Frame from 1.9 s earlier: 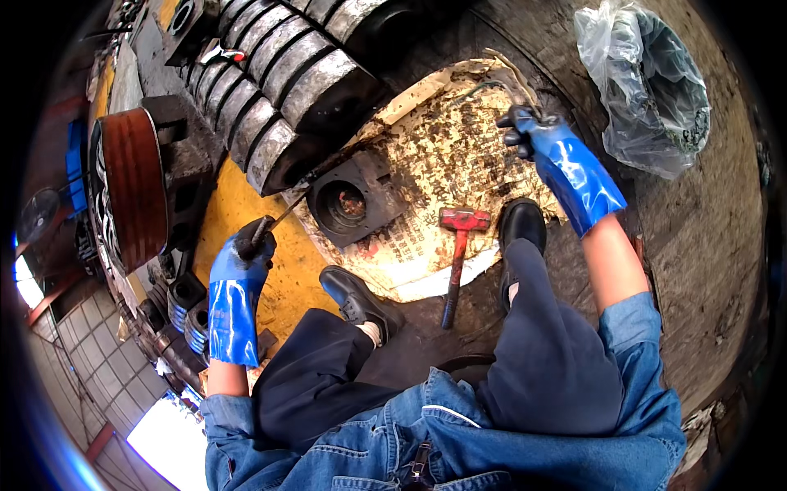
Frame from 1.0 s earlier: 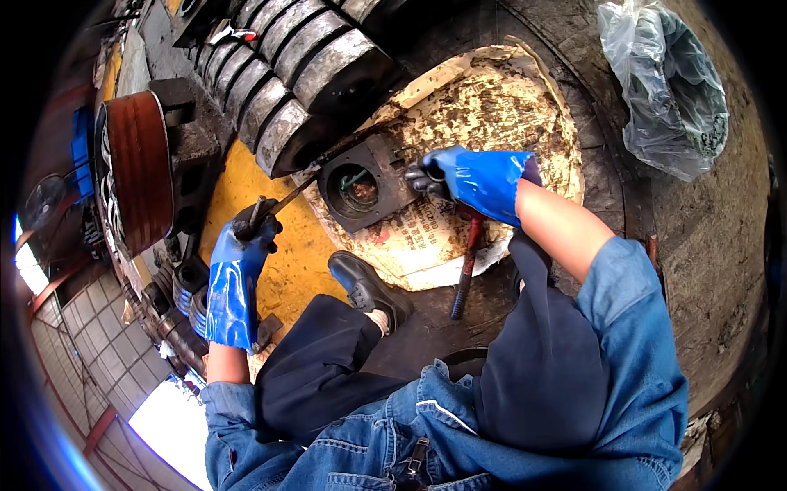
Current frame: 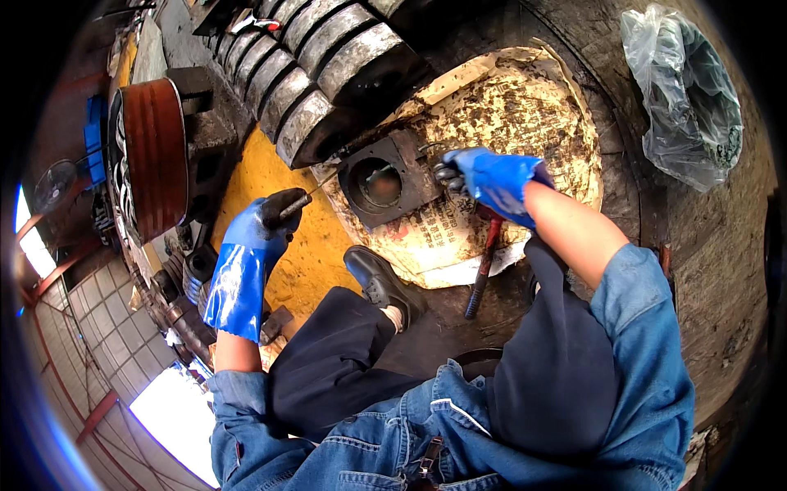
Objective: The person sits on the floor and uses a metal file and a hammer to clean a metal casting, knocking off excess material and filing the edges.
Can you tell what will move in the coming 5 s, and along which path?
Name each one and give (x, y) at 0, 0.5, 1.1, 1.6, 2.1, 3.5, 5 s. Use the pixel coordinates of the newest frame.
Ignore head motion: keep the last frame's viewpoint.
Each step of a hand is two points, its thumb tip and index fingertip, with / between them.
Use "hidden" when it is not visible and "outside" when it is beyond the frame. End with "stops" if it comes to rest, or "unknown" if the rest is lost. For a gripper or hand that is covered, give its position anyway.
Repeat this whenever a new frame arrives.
T-handled flat metal scraper: (312, 190) (307, 190) (300, 194) (303, 191) (297, 195) (304, 188) (312, 188)
thin bent metal rod: (428, 146) (448, 137) (446, 141) (490, 141) (459, 158) (439, 170) (505, 140)
right hand: (452, 155)/(448, 169) (467, 143)/(460, 149) (459, 155)/(452, 159) (513, 149)/(507, 154) (478, 165)/(469, 174) (455, 183)/(447, 188) (529, 155)/(519, 157)

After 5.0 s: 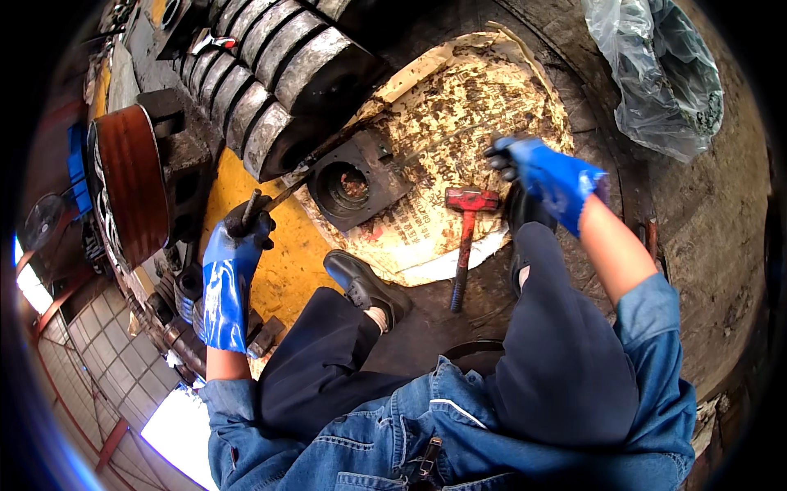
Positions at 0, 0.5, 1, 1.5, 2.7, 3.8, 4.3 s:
T-handled flat metal scraper: (280, 198) (286, 157) (459, 94) (440, 178) (416, 171) (682, 193) (462, 157)
thin bent metal rod: (473, 128) (510, 96) stops
left hand: (264, 218)/(266, 203) (280, 184)/(278, 154) (378, 159)/(381, 120) (327, 207)/(329, 213) stops
right hand: (498, 141)/(488, 144) (441, 101)/(430, 87) (471, 105)/(458, 111) (472, 203)/(461, 191) (423, 197)/(430, 195) (686, 231)/(672, 209) (493, 161)/(484, 158)

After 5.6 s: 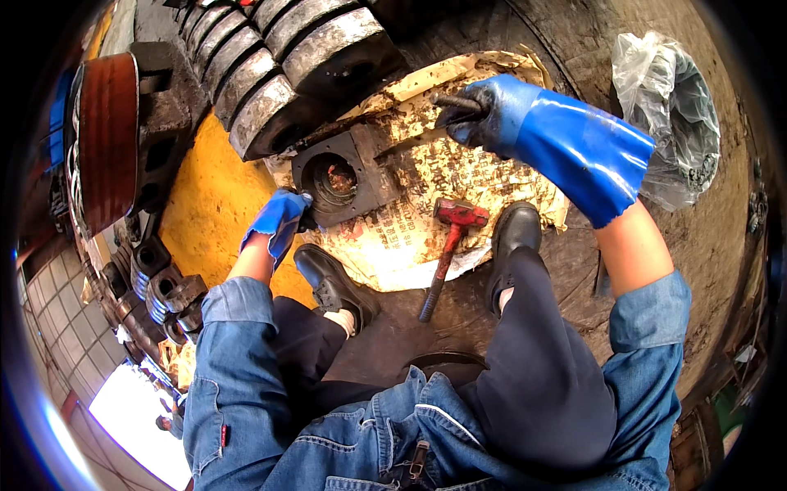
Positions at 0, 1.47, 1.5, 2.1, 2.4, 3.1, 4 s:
T-handled flat metal scraper: (424, 136) (424, 174) (421, 175) (443, 151) (425, 157) (420, 161) (665, 214)
right hand: (453, 136)/(446, 126) (445, 195)/(447, 188) (443, 192)/(448, 186) (459, 164)/(461, 166) (438, 173)/(454, 175) (456, 199)/(440, 169) (671, 248)/(656, 228)

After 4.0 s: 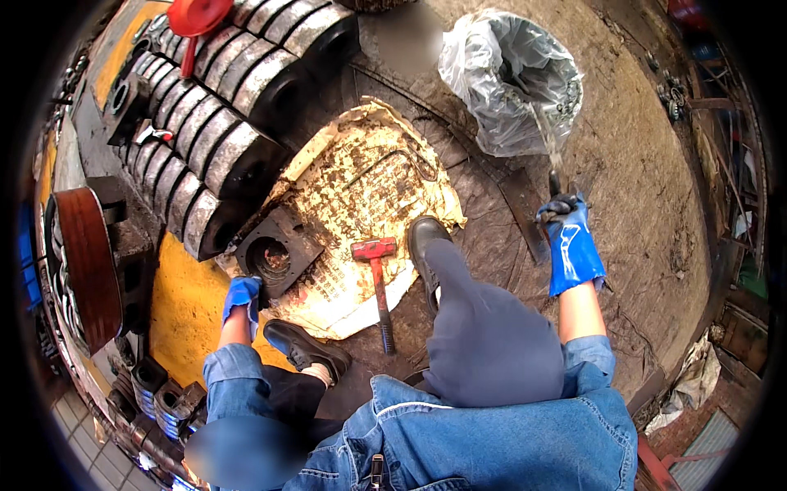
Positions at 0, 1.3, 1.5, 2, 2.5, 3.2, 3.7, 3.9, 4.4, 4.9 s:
T-handled flat metal scraper: (553, 157) (329, 272) (329, 268) (312, 266) (305, 244) (281, 197) (282, 201) (282, 214) (296, 213) (351, 149)
left hand: (256, 276)/(260, 285) (182, 356)/(177, 340) (184, 354)/(181, 340) (189, 357)/(186, 342) (195, 355)/(192, 341) (197, 334)/(194, 324) (211, 331)/(211, 325) (215, 335)/(211, 325) (217, 329)/(209, 318) (194, 341)/(190, 331)
right hand: (577, 180)/(552, 173) (358, 291)/(351, 279) (353, 289)/(352, 276) (321, 261)/(326, 250) (316, 254)/(313, 236) (282, 198)/(290, 186) (279, 201)/(289, 182) (272, 209)/(287, 195) (288, 208)/(303, 203) (371, 104)/(368, 118)

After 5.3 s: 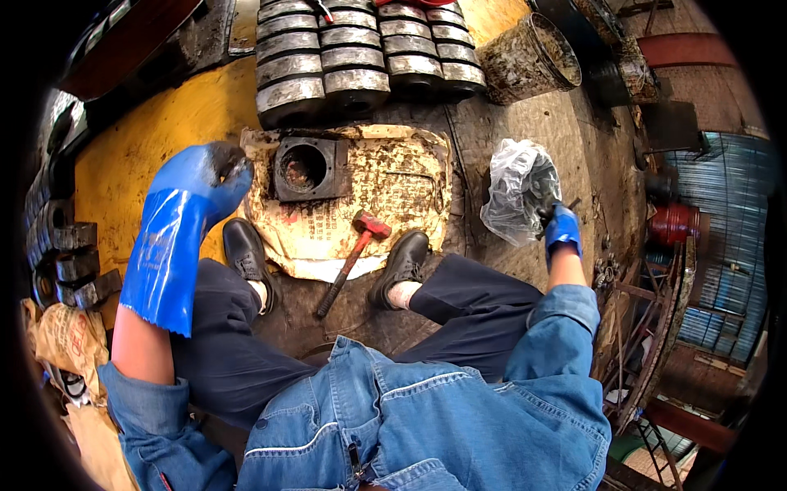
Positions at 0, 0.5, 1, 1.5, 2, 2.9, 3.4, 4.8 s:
T-handled flat metal scraper: (544, 215) (504, 193) (340, 172) (308, 150) (312, 159) (320, 176) (320, 166) (300, 167)
left hand: (240, 172)/(234, 161) (247, 171)/(241, 156) (228, 152)/(219, 148) (224, 164)/(218, 157) (227, 166)/(215, 159) (233, 164)/(223, 157) (234, 167)/(228, 159) (244, 170)/(230, 163)
right hand: (557, 197)/(551, 200) (493, 193)/(491, 200) (353, 168)/(351, 174) (319, 142)/(320, 142) (305, 162)/(309, 157) (327, 186)/(328, 182) (334, 171)/(331, 174) (311, 180)/(308, 176)

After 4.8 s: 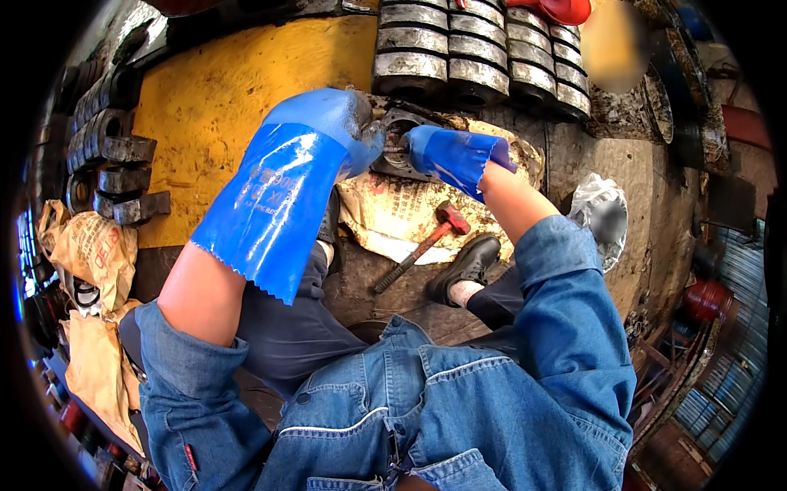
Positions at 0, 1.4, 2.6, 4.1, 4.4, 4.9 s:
T-handled flat metal scraper: (403, 142) (577, 260) (418, 141) (424, 162) (446, 165) (432, 161)
left hand: (377, 134)/(356, 120) (371, 133)/(359, 120) (355, 121)/(343, 114) (371, 127)/(357, 116) (386, 133)/(369, 118) (377, 133)/(358, 117)
right hand: (412, 159)/(408, 154) (572, 265)/(576, 259) (436, 148)/(429, 144) (445, 163)/(439, 164) (469, 167)/(468, 173) (457, 166)/(452, 170)

